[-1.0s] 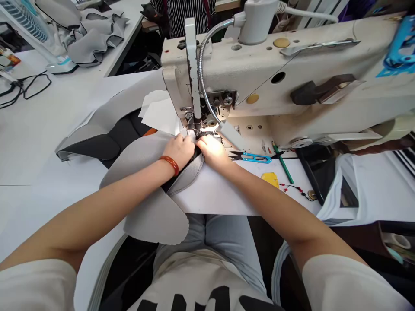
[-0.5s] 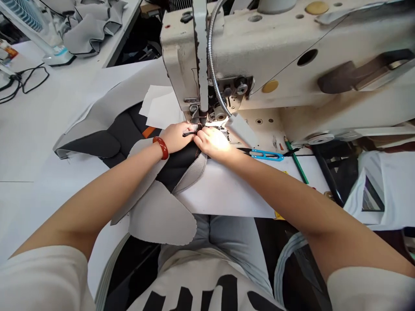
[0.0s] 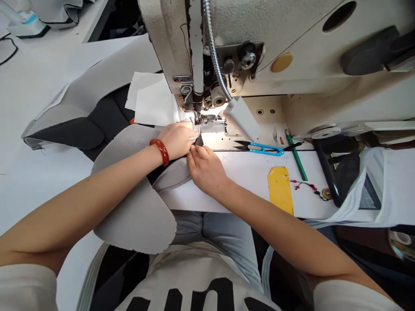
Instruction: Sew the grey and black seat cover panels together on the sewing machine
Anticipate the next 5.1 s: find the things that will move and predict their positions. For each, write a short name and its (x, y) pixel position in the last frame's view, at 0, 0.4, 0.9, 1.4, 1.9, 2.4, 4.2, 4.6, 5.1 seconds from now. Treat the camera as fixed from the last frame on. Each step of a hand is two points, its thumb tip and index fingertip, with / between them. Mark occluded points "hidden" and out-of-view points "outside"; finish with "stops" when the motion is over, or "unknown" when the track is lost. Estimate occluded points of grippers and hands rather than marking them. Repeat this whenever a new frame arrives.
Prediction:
grey and black seat cover: (120, 138) (118, 135) (123, 127) (120, 128) (121, 123) (124, 120) (112, 132) (111, 138) (114, 137)
left hand: (193, 139)/(192, 142) (193, 133)/(193, 136) (193, 130)/(193, 131) (192, 135)/(189, 141) (195, 134)/(193, 134) (191, 133)/(191, 133) (173, 140)/(190, 132) (180, 137)/(191, 134) (176, 141)/(192, 127)
right hand: (192, 156)/(188, 151) (193, 152)/(189, 150) (197, 156)/(191, 149) (192, 161)/(190, 165) (191, 153)/(188, 157) (185, 157)/(182, 161) unknown

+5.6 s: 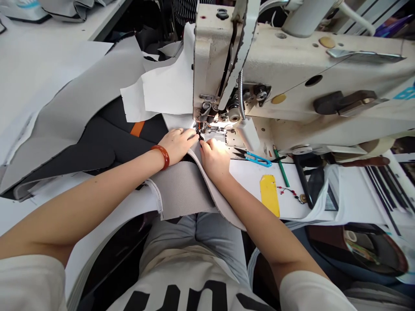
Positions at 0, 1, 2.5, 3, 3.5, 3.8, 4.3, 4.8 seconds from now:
grey and black seat cover: (124, 136) (127, 133) (135, 126) (133, 128) (134, 120) (133, 116) (134, 126) (138, 120)
right hand: (203, 147)/(201, 143) (205, 142)/(203, 140) (194, 164)/(190, 167) (198, 171)/(189, 167) unknown

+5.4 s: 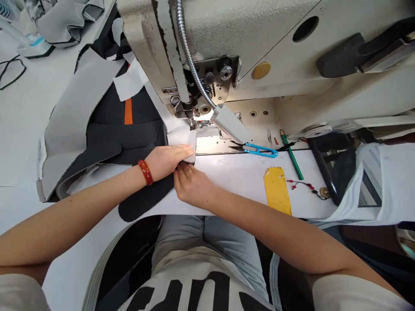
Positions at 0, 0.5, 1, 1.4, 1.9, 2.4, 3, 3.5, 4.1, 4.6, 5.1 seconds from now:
grey and black seat cover: (117, 121) (116, 114) (114, 109) (110, 101) (103, 104) (88, 157) (41, 213) (58, 213) (48, 224) (41, 238) (31, 259)
left hand: (180, 153)/(192, 151) (180, 140)/(188, 141) (182, 136)/(192, 131) (184, 131)/(189, 128) (104, 100)/(102, 95) (70, 163)/(69, 151) (105, 209)/(108, 187) (139, 224)/(136, 195) (116, 191)/(115, 164) unknown
right hand: (181, 174)/(178, 170) (184, 158)/(180, 157) (185, 152)/(184, 147) (185, 152)/(184, 138) (184, 152)/(182, 145) (113, 119)/(114, 107) (149, 159)/(157, 163) (153, 160)/(162, 162) (135, 188)/(127, 161) (50, 287)/(81, 222) (106, 170)/(85, 162)

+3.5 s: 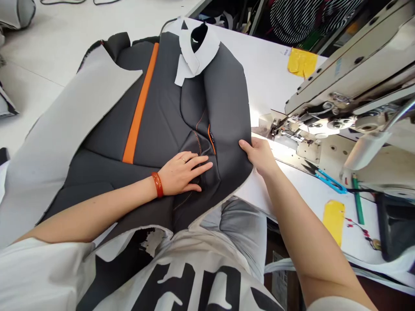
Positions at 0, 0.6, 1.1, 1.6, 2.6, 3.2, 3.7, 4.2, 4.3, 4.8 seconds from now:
grey and black seat cover: (143, 143) (121, 146) (138, 165) (159, 188) (220, 171) (274, 156) (280, 170) (251, 160) (283, 169) (277, 174)
left hand: (200, 188)/(210, 162) (214, 151)/(207, 126) unknown
right hand: (238, 140)/(237, 145) (229, 157)/(226, 131) (181, 201)/(184, 161) (237, 130)/(224, 115) (266, 151)/(258, 152) (256, 201)/(241, 207) (248, 218)/(240, 213) unknown

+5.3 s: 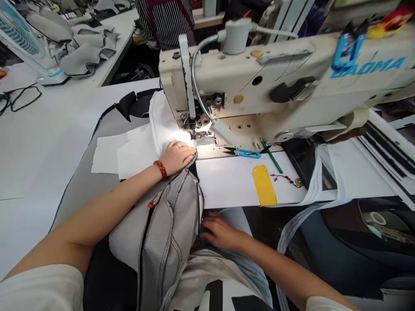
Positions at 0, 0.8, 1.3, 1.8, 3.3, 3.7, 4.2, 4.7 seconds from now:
grey and black seat cover: (143, 186) (145, 186) (145, 186) (145, 186) (136, 179) (134, 181) stops
white fabric strip: hidden (250, 254) (250, 241) (268, 216) (203, 184) (201, 185) (202, 180) (203, 180)
left hand: (191, 154)/(193, 155) (236, 284)/(224, 248) (251, 252)/(242, 238) (251, 214)/(260, 202) (187, 158)/(189, 160) (187, 158)/(190, 159) (190, 160)/(191, 161) (191, 159)/(192, 161)
right hand: (201, 230)/(201, 229) (300, 287)/(278, 272) (259, 244)/(243, 238) unknown

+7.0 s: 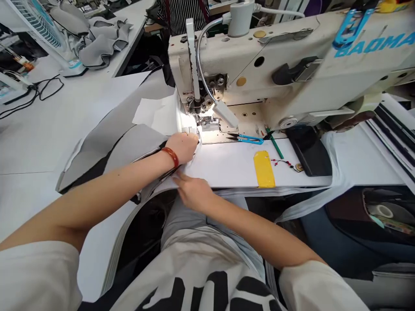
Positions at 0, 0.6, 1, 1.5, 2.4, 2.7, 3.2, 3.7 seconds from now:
grey and black seat cover: (133, 143) (130, 143) (135, 141) (135, 144) (134, 142) (135, 135) (146, 132) (139, 135)
white fabric strip: (195, 164) (192, 169) (205, 164) (203, 164) (208, 163) (205, 162) (202, 153) (198, 159)
left hand: (192, 146)/(193, 142) (191, 137)/(194, 138) (197, 143)/(196, 145) (192, 140)/(196, 138) (198, 139)/(198, 138) (199, 135)/(199, 135) (174, 140)/(180, 142) (195, 151)/(197, 139)
right hand: (181, 187)/(175, 173) (199, 146)/(202, 133) (201, 148)/(200, 136) (200, 146)/(198, 138) (202, 132)/(196, 133) (206, 160)/(202, 153) (190, 168)/(191, 150) (169, 166)/(163, 160)

